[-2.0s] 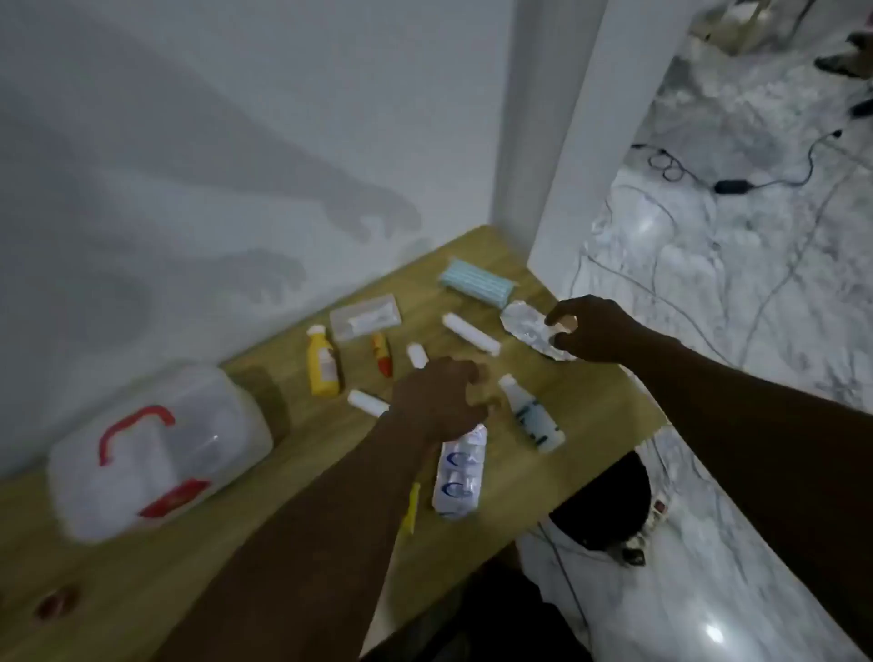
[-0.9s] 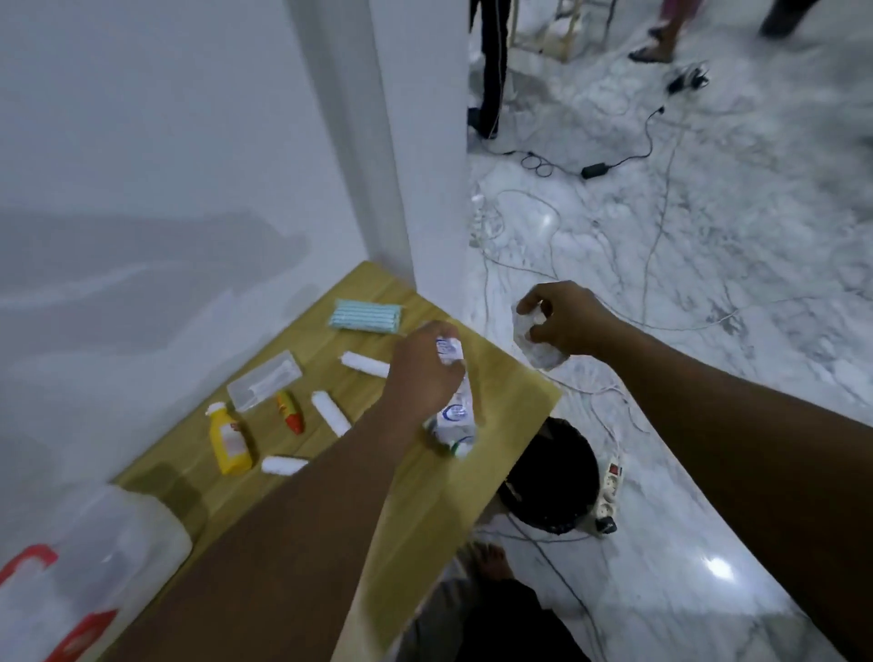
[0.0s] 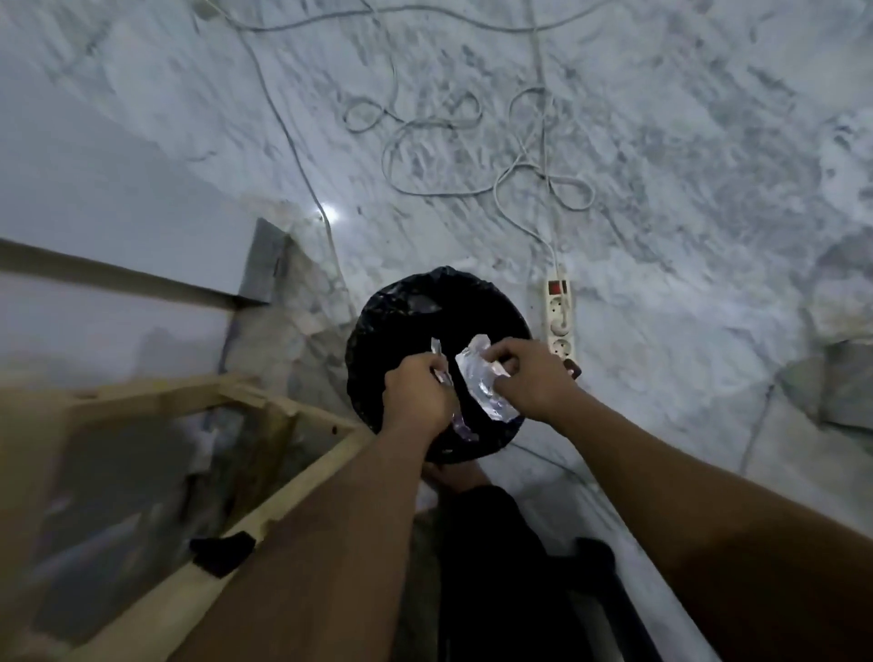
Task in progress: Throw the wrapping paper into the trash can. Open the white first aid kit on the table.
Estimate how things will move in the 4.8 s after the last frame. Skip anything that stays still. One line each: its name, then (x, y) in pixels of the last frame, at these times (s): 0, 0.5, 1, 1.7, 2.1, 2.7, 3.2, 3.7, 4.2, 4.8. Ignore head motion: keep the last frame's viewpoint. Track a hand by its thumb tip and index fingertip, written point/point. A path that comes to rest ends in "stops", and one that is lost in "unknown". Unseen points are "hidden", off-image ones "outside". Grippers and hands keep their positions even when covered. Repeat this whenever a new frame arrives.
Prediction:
left hand: (442, 386)/(447, 373) (448, 339)/(433, 297) unknown
right hand: (498, 378)/(486, 361) (511, 311)/(472, 286) unknown

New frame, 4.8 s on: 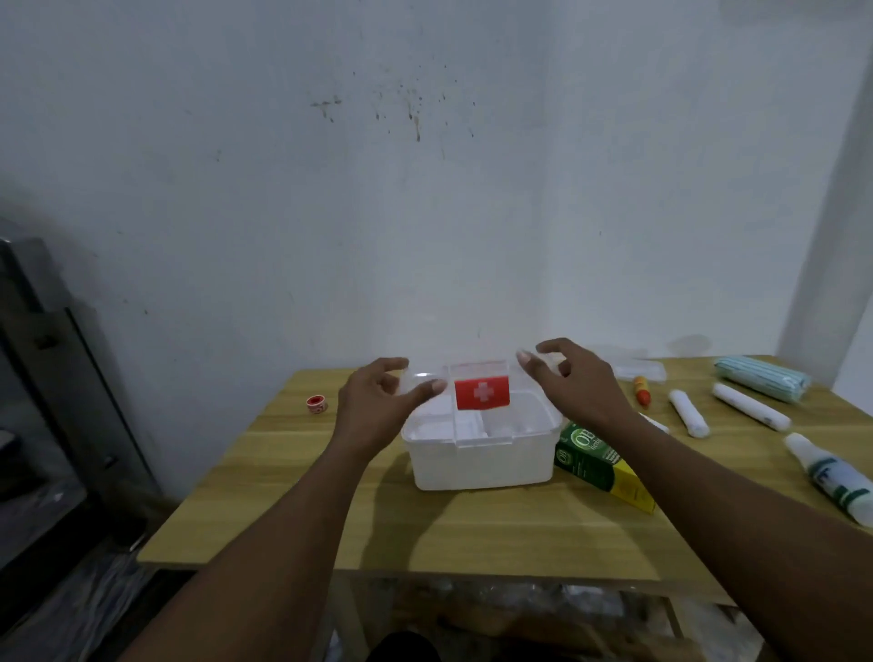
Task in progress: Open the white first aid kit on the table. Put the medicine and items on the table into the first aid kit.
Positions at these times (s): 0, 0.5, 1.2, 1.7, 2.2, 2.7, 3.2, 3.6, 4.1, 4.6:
green and yellow medicine box: (604, 465) (604, 465) (604, 465) (604, 465) (604, 465) (607, 400) (511, 408) (503, 414) (510, 425) (509, 425)
left hand: (442, 380)/(410, 360) (409, 307)/(400, 316) (416, 359)/(412, 362) (411, 400)/(403, 393) (406, 404)/(408, 387) stops
right hand: (523, 351)/(535, 347) (522, 301)/(522, 316) (509, 354)/(513, 360) (540, 379)/(537, 382) (574, 401)/(576, 401) (602, 401)/(617, 374) (517, 409)/(501, 378) (493, 429)/(488, 391) (508, 407)/(510, 383) (518, 408)/(522, 414)

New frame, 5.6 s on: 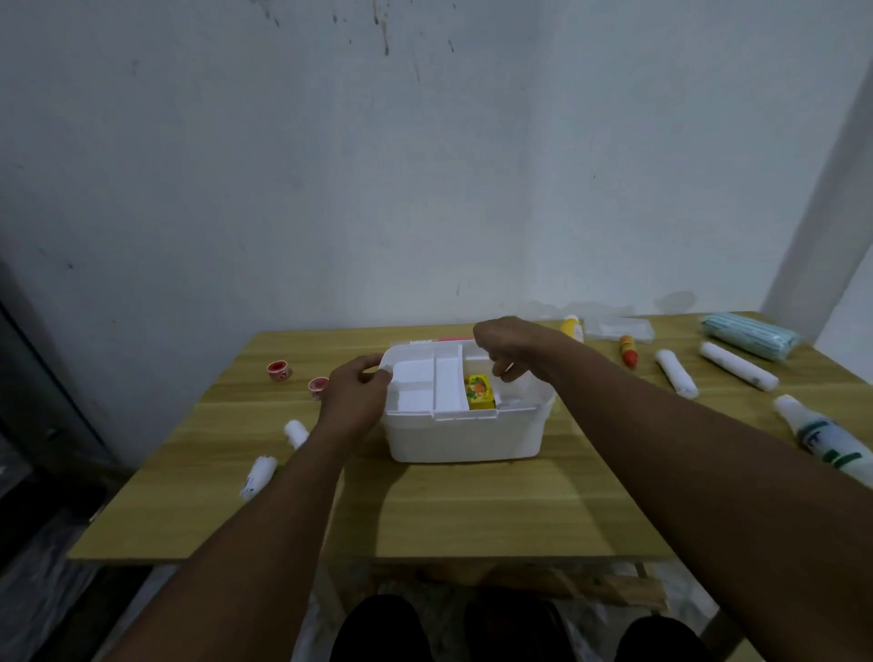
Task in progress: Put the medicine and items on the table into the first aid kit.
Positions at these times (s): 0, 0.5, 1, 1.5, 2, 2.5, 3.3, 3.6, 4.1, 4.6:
white first aid kit with red handle: (465, 404) (465, 400) (481, 388) (486, 372) stops
green and yellow medicine box: (479, 392) (503, 367) stops
small clear plastic case: (618, 328) (618, 328) (618, 328) (600, 312) (603, 297) (547, 314) (525, 336) (526, 342) (524, 345) (513, 349)
left hand: (386, 364)/(385, 348) (409, 349)/(403, 334) (412, 341)/(414, 325) (422, 331)/(424, 316) (424, 329)/(426, 314) (431, 328)/(429, 313) (429, 331)/(424, 313) stops
right hand: (480, 336)/(486, 348) (547, 330)/(544, 337) (582, 325)/(578, 330) (611, 335)/(603, 322) (600, 323)/(600, 304) (536, 344)/(526, 316) (529, 306)/(534, 320) (521, 323)/(519, 343) (513, 327)/(512, 336) (513, 338)/(517, 341)

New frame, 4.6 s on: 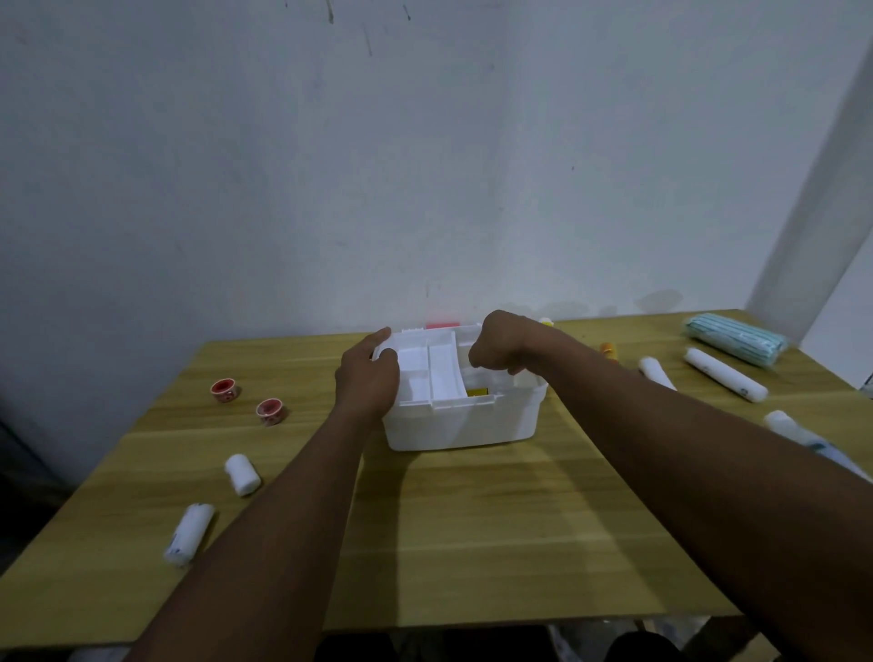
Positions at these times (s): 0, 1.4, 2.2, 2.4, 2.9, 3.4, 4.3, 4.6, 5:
pack of light blue face masks: (735, 338) (735, 338) (735, 338) (735, 338) (735, 338) (723, 327) (542, 335) (520, 370) (492, 385)
left hand: (384, 350)/(385, 326) (385, 350)/(388, 326) (405, 349)/(400, 324) (415, 342)/(404, 319) (626, 302)/(618, 278) (680, 333)/(674, 319) (421, 321)/(434, 319) (397, 339)/(407, 332) (394, 343)/(402, 336)
right hand: (484, 356)/(488, 359) (466, 325)/(471, 351) (497, 358)/(506, 356) (506, 341)/(508, 345) (688, 310)/(684, 315) (729, 341)/(729, 323) (544, 316)/(533, 317) (519, 352)/(512, 351) (487, 394)/(498, 379)

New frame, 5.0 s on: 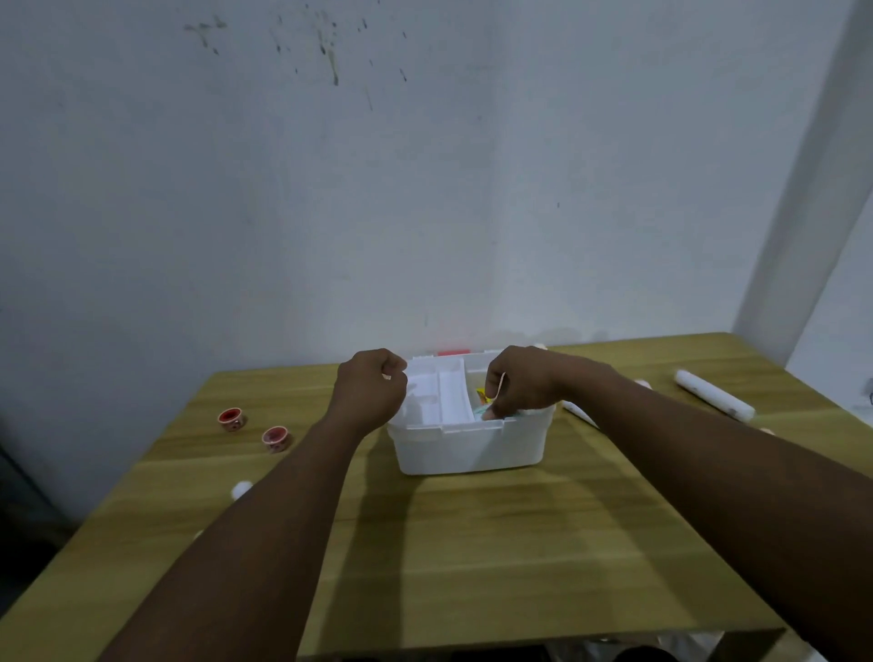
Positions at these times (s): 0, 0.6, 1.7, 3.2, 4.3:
yellow bottle with white cap: (549, 371) (549, 371) (549, 371) (603, 378) (492, 305)
white bottle with green label: (811, 472) (811, 472) (811, 472) (705, 388) (563, 312)
left hand: (394, 370)/(402, 363) (396, 374)/(402, 368) (558, 344)/(562, 338) (597, 393)/(578, 378) (495, 319)/(480, 288)
right hand: (484, 417)/(495, 402) (497, 391)/(502, 387) (698, 367)/(700, 371) (680, 364)/(691, 353) (547, 283)/(553, 268)

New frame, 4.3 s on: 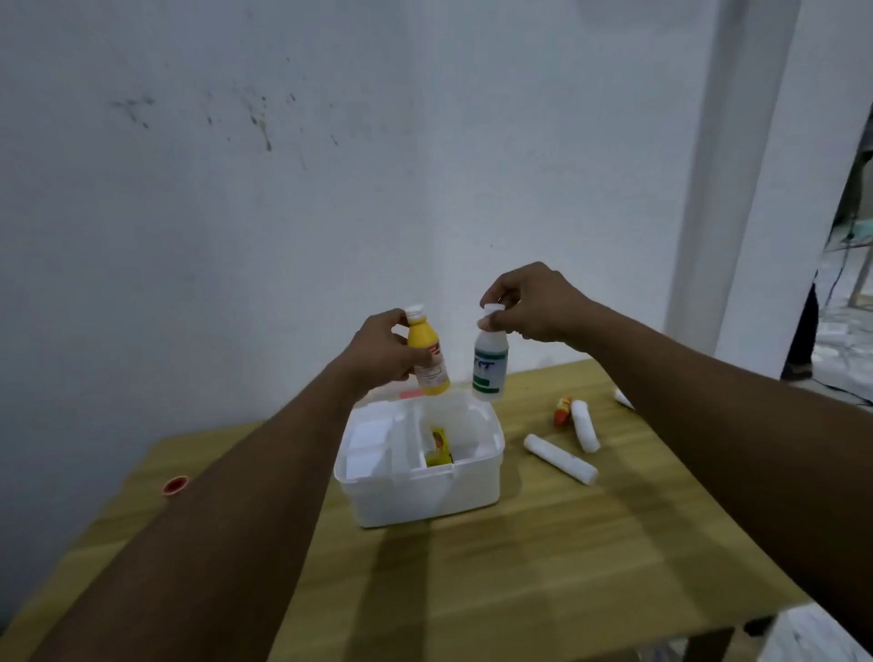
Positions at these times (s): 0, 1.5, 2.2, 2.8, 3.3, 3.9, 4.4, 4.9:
white first aid kit with red handle: (420, 459) (420, 459) (420, 459) (426, 462) (453, 451) (450, 452) stops
yellow bottle with white cap: (427, 352) (454, 416) (474, 412) (474, 412) (474, 412) (474, 412) hidden hidden
white bottle with green label: (490, 355) (472, 429) (491, 430) (491, 430) (491, 430) (491, 430) (491, 430) hidden
long white gauze roll: (561, 459) (561, 459) (561, 459) (567, 422) (610, 379) (572, 337) (474, 389) hidden
long white gauze roll: (622, 399) (622, 399) (622, 399) (622, 399) (594, 384) (558, 365) (485, 419) hidden
left hand: (437, 361)/(422, 331) (450, 415)/(454, 390) (442, 398)/(421, 382) (395, 399)/(383, 397) (410, 388)/(406, 391) (411, 389)/(407, 391) (411, 397)/(403, 391) (407, 401)/(401, 390)
right hand: (480, 324)/(485, 309) (469, 414)/(476, 398) (548, 445)/(554, 430) (555, 399)/(578, 427) (611, 397)/(630, 382) (549, 354)/(567, 347) (503, 406)/(481, 391) (476, 426)/(474, 400)

